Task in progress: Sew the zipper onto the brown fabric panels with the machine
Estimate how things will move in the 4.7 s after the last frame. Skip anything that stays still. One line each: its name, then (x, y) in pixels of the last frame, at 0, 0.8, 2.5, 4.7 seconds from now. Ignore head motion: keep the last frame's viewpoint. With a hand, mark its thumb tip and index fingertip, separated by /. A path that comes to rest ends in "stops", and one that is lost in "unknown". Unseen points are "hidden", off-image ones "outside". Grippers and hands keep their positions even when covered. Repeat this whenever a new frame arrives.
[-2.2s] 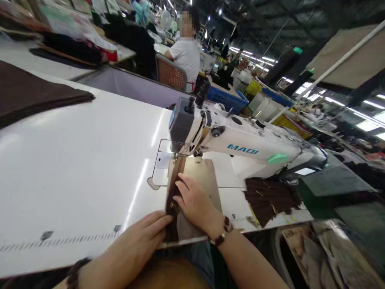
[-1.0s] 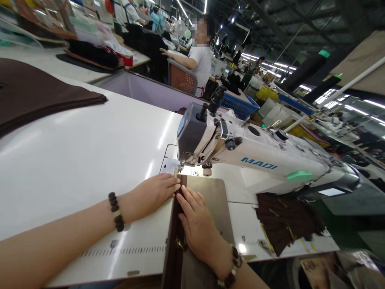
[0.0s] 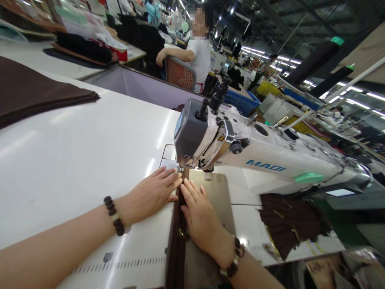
brown zipper on tan lining piece: (197, 229) (200, 232) (197, 228) (203, 216)
brown fabric panel with slit: (29, 88) (29, 88) (29, 88) (86, 185)
left hand: (177, 197)/(183, 182) outside unknown
right hand: (187, 206)/(179, 186) (184, 204)/(180, 185) (186, 202)/(179, 183) (180, 202)/(178, 182)

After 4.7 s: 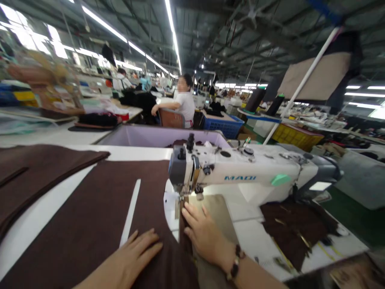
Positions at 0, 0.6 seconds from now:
brown zipper on tan lining piece: (208, 237) (206, 260)
brown fabric panel with slit: (108, 225) (135, 222)
left hand: outside/(162, 243) (174, 229)/(183, 218)

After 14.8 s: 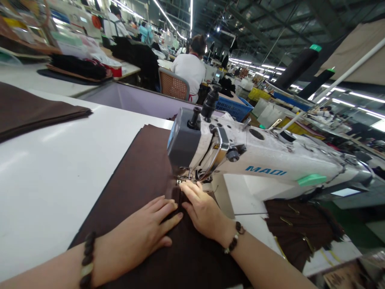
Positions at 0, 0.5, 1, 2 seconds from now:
brown fabric panel with slit: (161, 218) (165, 218) (161, 214) (162, 210)
left hand: (168, 241)/(182, 220) (173, 241)/(184, 221) (173, 226)/(185, 211) (180, 232)/(185, 208)
right hand: (186, 202)/(178, 188) (189, 204)/(182, 187) (187, 197)/(183, 182) (185, 192)/(185, 189)

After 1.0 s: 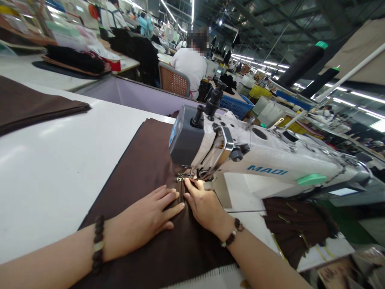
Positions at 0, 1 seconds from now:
left hand: (173, 222)/(185, 208) (180, 228)/(185, 205)

